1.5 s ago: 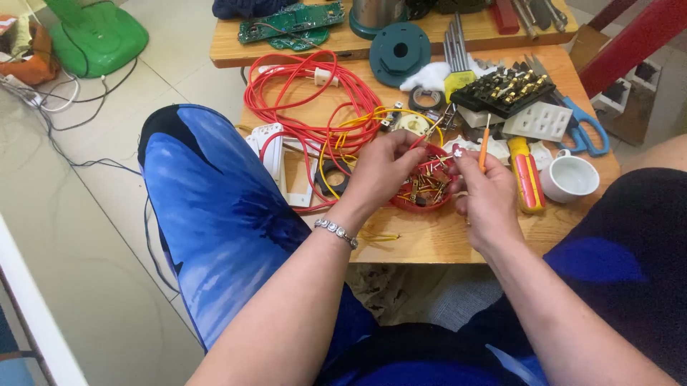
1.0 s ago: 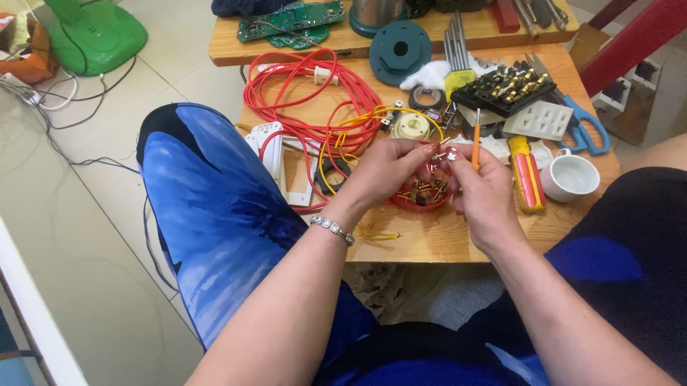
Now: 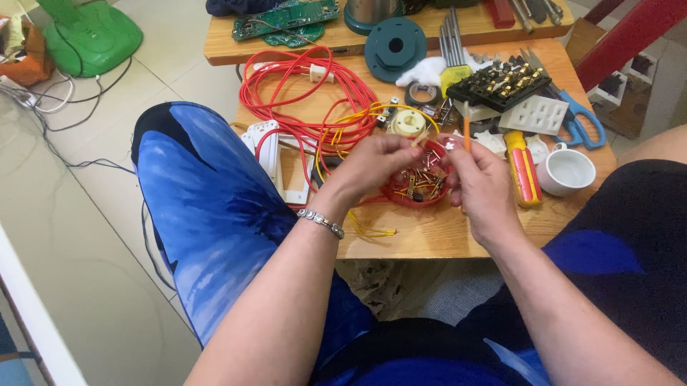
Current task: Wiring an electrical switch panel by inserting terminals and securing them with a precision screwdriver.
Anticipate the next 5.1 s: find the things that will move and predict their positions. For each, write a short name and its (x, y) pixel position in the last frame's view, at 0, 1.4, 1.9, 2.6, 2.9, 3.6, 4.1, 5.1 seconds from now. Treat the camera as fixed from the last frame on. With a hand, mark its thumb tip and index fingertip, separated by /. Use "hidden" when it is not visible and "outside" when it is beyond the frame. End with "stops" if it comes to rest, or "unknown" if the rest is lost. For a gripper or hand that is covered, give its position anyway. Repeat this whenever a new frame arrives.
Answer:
orange precision screwdriver: (467, 137) (441, 185) (438, 184) (443, 180) (445, 181) (430, 162) (449, 144) (458, 144)
short red wire with brass ends: (413, 145) (399, 136) (402, 135) (406, 136) (409, 138) (418, 151) (406, 131) (416, 149)
left hand: (422, 151)/(420, 160) (398, 146)/(401, 127) (401, 148)/(405, 129) (404, 150)/(412, 130) (406, 151)/(416, 135) (417, 163)/(428, 151) (405, 137)/(405, 127) (420, 157)/(419, 159)
right hand: (447, 140)/(441, 152) (427, 164)/(419, 151) (428, 167)/(417, 153) (435, 154)/(414, 160) (437, 155)/(426, 163) (431, 170)/(426, 163) (441, 154)/(433, 155) (433, 160)/(436, 149)

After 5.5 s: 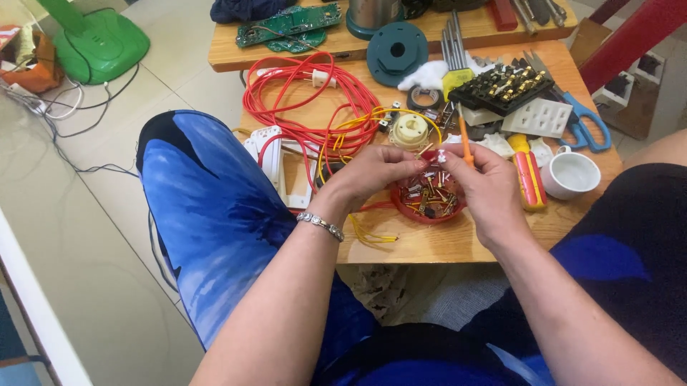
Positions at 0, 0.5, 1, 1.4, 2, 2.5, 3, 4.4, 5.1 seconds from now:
orange precision screwdriver: (466, 145) (439, 190) (444, 188) (451, 186) (454, 191) (436, 171) (430, 167) (431, 170) (438, 174)
short red wire with brass ends: (420, 155) (399, 136) (401, 135) (405, 137) (408, 141) stops
left hand: (425, 166)/(422, 168) (407, 139)/(403, 147) (406, 137)/(405, 142) (411, 140)/(411, 142) (411, 147)/(410, 147) (411, 150)/(409, 153) stops
right hand: (439, 152)/(439, 152) (433, 172)/(423, 154) (438, 168)/(425, 156) (441, 162)/(438, 170) (445, 173)/(433, 171) (441, 188)/(431, 166) (448, 182)/(440, 173) (436, 180)/(436, 176) (443, 181)/(438, 173)

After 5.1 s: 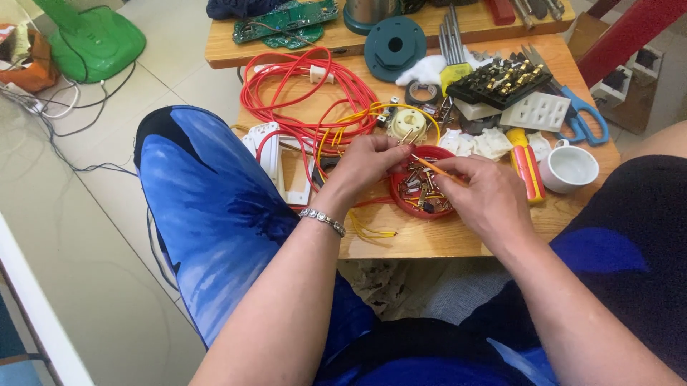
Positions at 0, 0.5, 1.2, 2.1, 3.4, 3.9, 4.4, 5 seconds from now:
orange precision screwdriver: (437, 170) (439, 172) (459, 162) (470, 149) (461, 152) (469, 147) stops
short red wire with brass ends: (404, 142) (403, 143) (405, 142) (419, 158) (414, 164) (413, 163) (407, 155) (414, 155)
left hand: (408, 150)/(407, 154) (410, 152)/(407, 155) (413, 153)/(409, 154) (424, 175)/(420, 168) (427, 184)/(423, 174) (431, 182)/(427, 170) (430, 177)/(425, 161) (428, 166)/(423, 165)
right hand: (443, 178)/(437, 170) (441, 182)/(437, 170) (450, 168)/(448, 161) (448, 157)/(446, 159) (435, 162)/(438, 158) (445, 154)/(443, 161) stops

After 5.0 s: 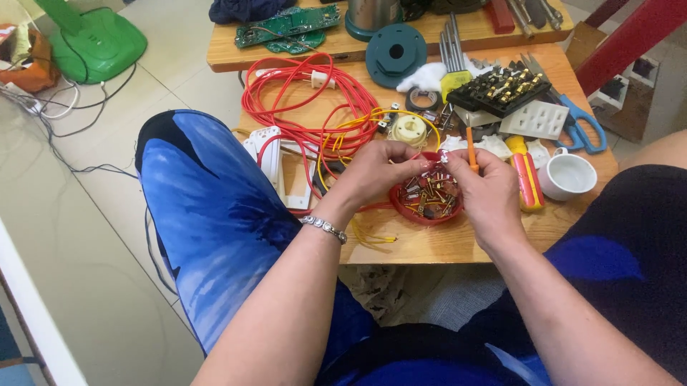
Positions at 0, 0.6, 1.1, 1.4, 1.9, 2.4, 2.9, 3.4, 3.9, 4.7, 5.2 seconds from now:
orange precision screwdriver: (471, 149) (444, 152) (453, 148) (456, 149) (460, 149) (462, 148) (457, 152) (443, 146) (424, 161) (429, 166) (437, 179)
short red wire with brass ends: (414, 158) (398, 138) (409, 157) (409, 156) (417, 158) (411, 154) (407, 156) (395, 130) stops
left hand: (428, 169)/(423, 167) (407, 146)/(406, 146) (432, 175)/(431, 158) (435, 175)/(433, 157) (429, 173)/(428, 167) (425, 161)/(423, 163) (427, 176)/(428, 161) (401, 139)/(399, 139) (402, 136)/(401, 138) stops
right hand: (447, 154)/(447, 161) (440, 168)/(433, 151) (443, 157)/(441, 174) (443, 158)/(443, 170) (445, 155)/(446, 167) (445, 157)/(446, 157) (438, 160)/(441, 170) (440, 163)/(434, 148) (434, 169)/(425, 155) stops

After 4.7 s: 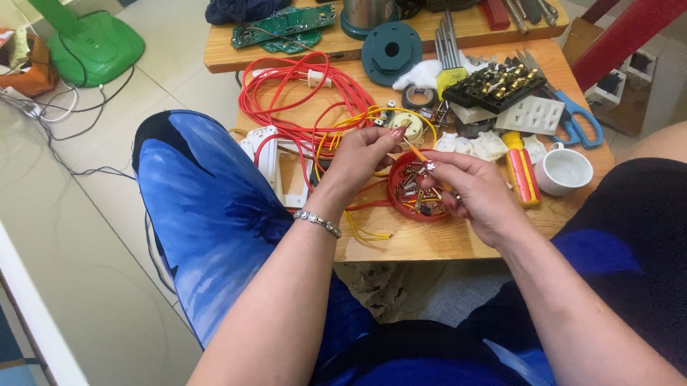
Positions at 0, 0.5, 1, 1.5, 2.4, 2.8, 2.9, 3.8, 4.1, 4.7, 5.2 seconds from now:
orange precision screwdriver: (426, 164) (434, 178) (439, 179) (437, 177) (424, 159) (425, 159) (424, 159) (459, 148) (463, 147) (473, 141) (470, 143)
short red wire with brass ends: (396, 131) (396, 130) (398, 131) (401, 134) (401, 135) (402, 135) (401, 135) (406, 155) (406, 157) (395, 147) (386, 137)
left hand: (399, 133)/(400, 138) (399, 130)/(400, 135) (400, 132)/(401, 137) (401, 135)/(402, 139) (403, 137)/(401, 142) (403, 136)/(400, 141) (403, 137)/(400, 142) (426, 165)/(421, 155) (424, 168)/(422, 158) (417, 151)/(416, 150) (410, 139)/(404, 133)
right hand: (433, 167)/(426, 151) (433, 166)/(425, 155) (438, 167)/(423, 161) (440, 170)/(426, 162) (437, 173)/(434, 171) (441, 173)/(429, 163) (442, 175)/(433, 165) (441, 157)/(440, 155) (447, 155)/(443, 159) (457, 150)/(453, 166) (450, 152)/(448, 170)

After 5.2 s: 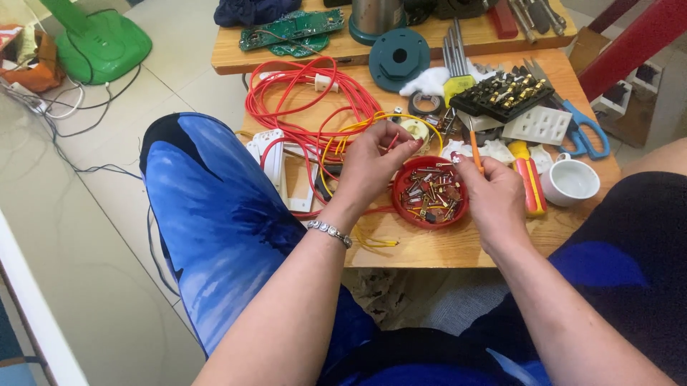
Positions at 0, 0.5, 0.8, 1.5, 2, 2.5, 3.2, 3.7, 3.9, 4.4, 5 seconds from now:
orange precision screwdriver: (476, 150) (477, 149) (479, 148) (477, 149) (483, 146) (482, 144) (460, 153) (446, 152) (435, 160) (426, 165) (425, 165)
short red wire with brass ends: (392, 143) (394, 147) (400, 154) (414, 156) (372, 127) hidden hidden hidden hidden hidden hidden
left hand: (416, 145)/(409, 139) (417, 150)/(413, 145) (418, 159)/(416, 157) (427, 166)/(429, 150) (377, 132)/(381, 113) (371, 155)/(375, 153) (420, 169)/(424, 175) (410, 160)/(411, 152) (398, 137)/(397, 136) (400, 138)/(399, 139) (400, 144)/(399, 146)
right hand: (455, 158)/(453, 176) (458, 155)/(456, 175) (464, 153)/(460, 174) (463, 154)/(459, 173) (466, 154)/(463, 169) (464, 152)/(459, 169) (443, 163)/(440, 167) (433, 165)/(432, 157) (434, 178)/(435, 159) (431, 183)/(427, 166) (438, 183)/(429, 169)

